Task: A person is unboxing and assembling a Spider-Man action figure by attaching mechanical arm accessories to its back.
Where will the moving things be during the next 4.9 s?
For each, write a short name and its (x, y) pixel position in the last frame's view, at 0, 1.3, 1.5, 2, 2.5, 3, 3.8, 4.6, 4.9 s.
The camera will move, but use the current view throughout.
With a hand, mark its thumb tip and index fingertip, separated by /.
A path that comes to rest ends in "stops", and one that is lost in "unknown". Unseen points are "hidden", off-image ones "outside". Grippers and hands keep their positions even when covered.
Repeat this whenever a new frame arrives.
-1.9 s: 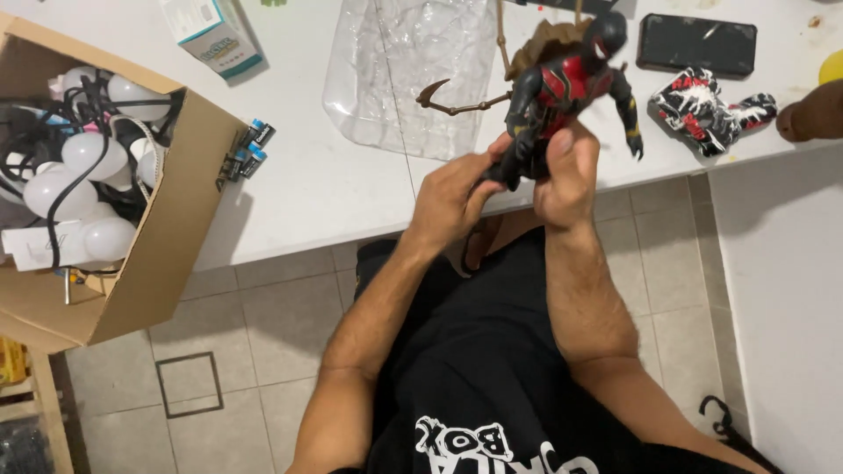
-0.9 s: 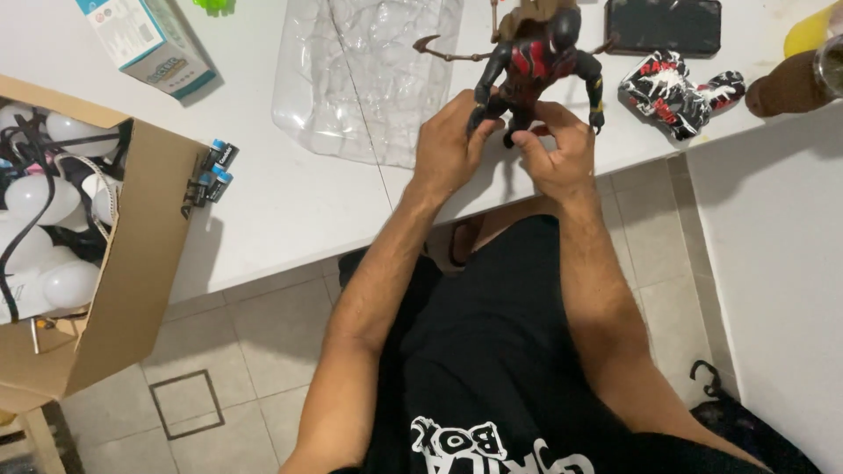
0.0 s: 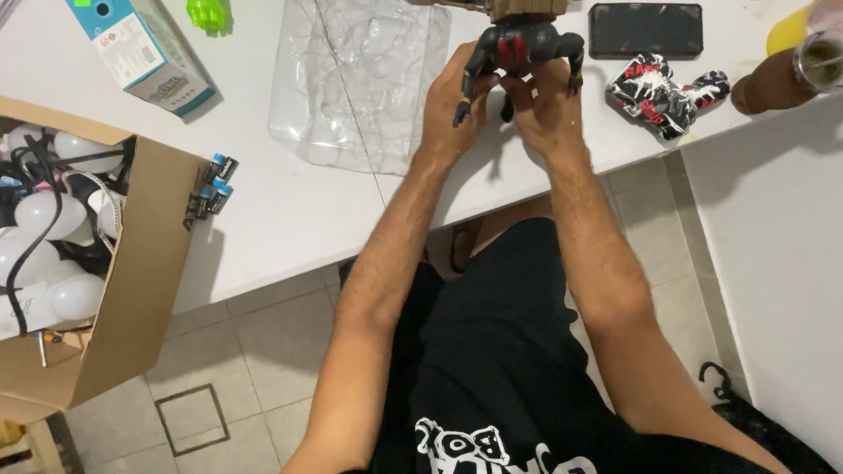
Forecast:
black and red Spider-Man figure with bronze mechanical arms: (518, 53) (524, 33) stops
right hand: (511, 73)/(505, 59) (527, 51)/(553, 5) (527, 48)/(549, 9) (526, 52)/(549, 9) (526, 50)/(552, 4) stops

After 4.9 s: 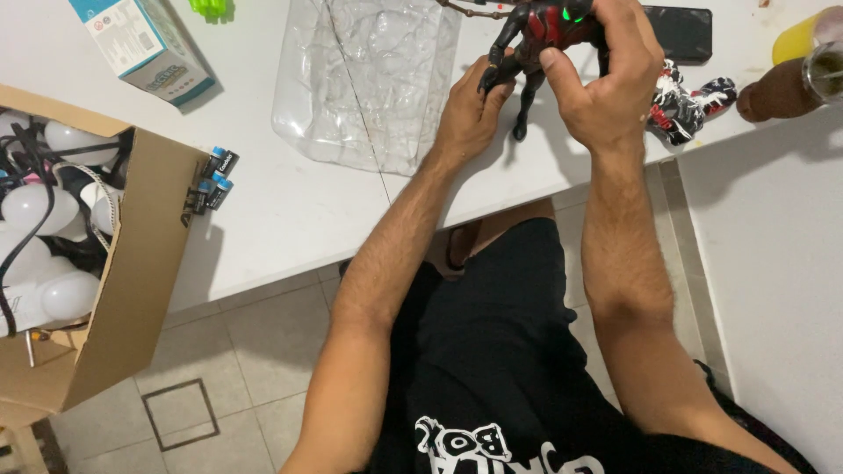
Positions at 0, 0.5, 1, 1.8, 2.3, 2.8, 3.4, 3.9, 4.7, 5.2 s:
left hand: (505, 81)/(513, 56) (505, 80)/(513, 56) (505, 82)/(513, 56) (530, 74)/(523, 30) (530, 61)/(530, 20) (528, 65)/(526, 23) (526, 65)/(524, 21) (527, 73)/(527, 27) (528, 64)/(525, 22) (525, 64)/(531, 24)

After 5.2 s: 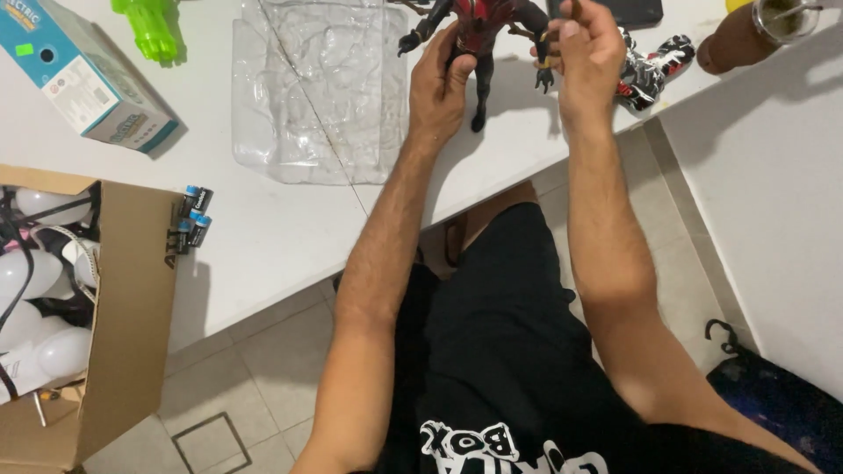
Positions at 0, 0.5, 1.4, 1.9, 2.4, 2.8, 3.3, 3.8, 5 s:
black and red Spider-Man figure with bronze mechanical arms: (481, 20) (481, 16) (476, 19) (483, 26) (485, 23) (483, 30) (488, 32) (558, 24) (612, 52)
left hand: (466, 59)/(469, 18) (468, 62)/(475, 22) (467, 56)/(478, 30) (470, 62)/(481, 33) (472, 67)/(471, 28) (474, 71)/(473, 36) (478, 79)/(474, 50) (513, 112)/(513, 66) (511, 118)/(513, 87)
right hand: (568, 24)/(559, 6) outside/(523, 0) (535, 25)/(556, 34) (553, 35)/(564, 52) (540, 41)/(561, 27) (497, 73)/(492, 41) (497, 47)/(491, 20) (600, 13)/(552, 13) (632, 33)/(581, 35)

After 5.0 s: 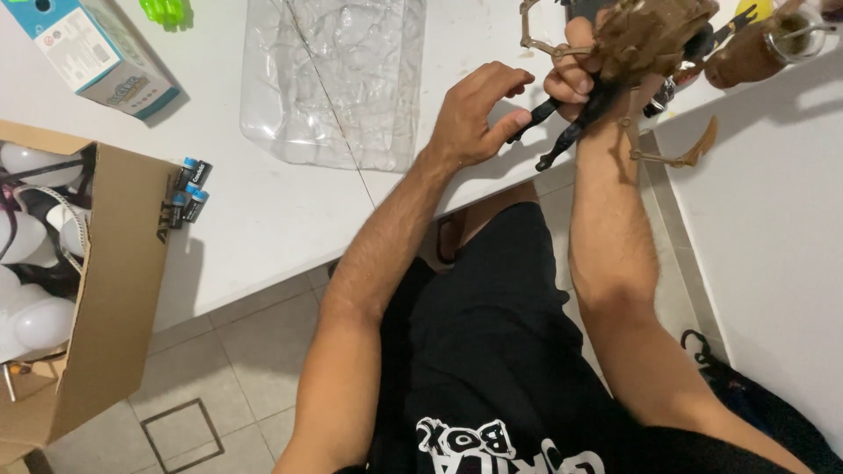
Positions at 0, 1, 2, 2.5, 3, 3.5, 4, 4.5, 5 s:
black and red Spider-Man figure with bronze mechanical arms: (632, 55) (614, 54) (620, 64) (623, 65) (603, 67) (594, 74) (552, 84) (546, 94) (550, 107)
left hand: (528, 113)/(531, 82) (583, 112)/(590, 69) (585, 100)/(597, 70) (582, 94)/(603, 71) (560, 109)/(563, 68) (550, 116)/(540, 69) (515, 123)/(485, 63) (496, 127)/(484, 81) (521, 159)/(510, 115)
right hand: (653, 38)/(604, 34) (644, 51)/(582, 35) (675, 63)/(633, 10) (676, 58)/(641, 3) (660, 78)/(617, 38) (659, 66)/(606, 40) (560, 117)/(520, 89) (546, 131)/(539, 71) (580, 134)/(533, 96)

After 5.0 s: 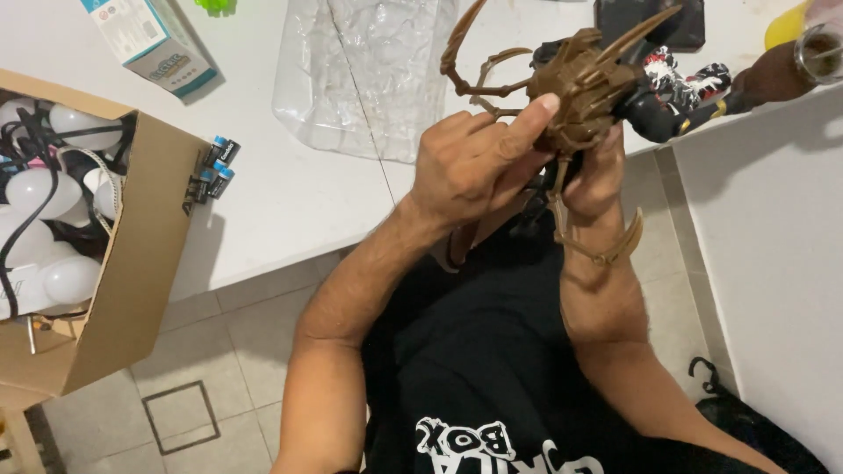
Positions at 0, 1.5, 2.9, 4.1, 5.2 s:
black and red Spider-Man figure with bronze mechanical arms: (582, 100) (500, 83) (631, 90) (721, 199) (728, 126)
left hand: (549, 150)/(543, 103) (478, 125)/(437, 69) (363, 143)/(355, 116) (435, 330)/(425, 317) (443, 322)/(435, 300)
right hand: (610, 128)/(565, 90) (495, 120)/(542, 82) (654, 109)/(631, 83) (756, 227)/(782, 200) (736, 168)/(700, 133)

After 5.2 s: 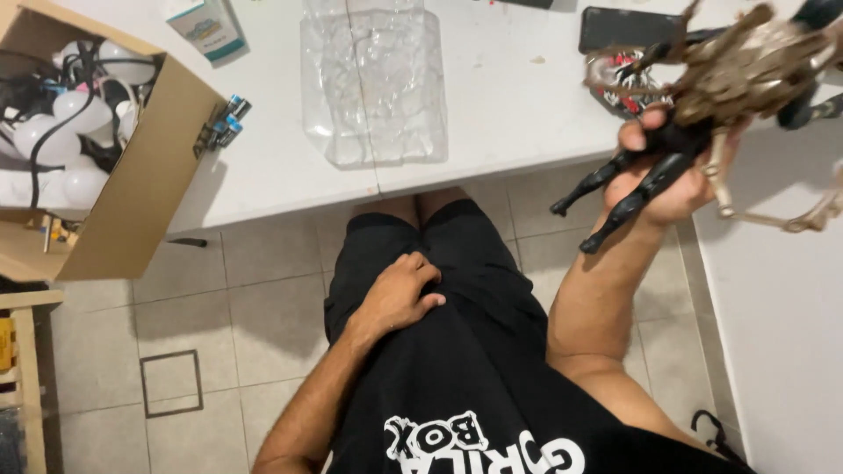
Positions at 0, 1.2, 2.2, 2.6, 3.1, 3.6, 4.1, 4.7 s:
black and red Spider-Man figure with bronze mechanical arms: (722, 95) (562, 32) (584, 7) (637, 59) (610, 48) (602, 76) (644, 55) (579, 61)
left hand: (445, 299)/(439, 280) (461, 243)/(447, 230) (485, 232)/(477, 236) (491, 234)/(484, 233) (502, 218)/(504, 212) (451, 137)/(455, 140) (290, 140)/(250, 10) (402, 121)/(401, 120)
right hand: (731, 136)/(696, 102) (581, 49)/(560, 27) (589, 33)/outside (657, 82)/(676, 46) (630, 71)/(645, 30) (608, 104)/(627, 54) (657, 85)/(619, 60) (554, 101)/(589, 60)

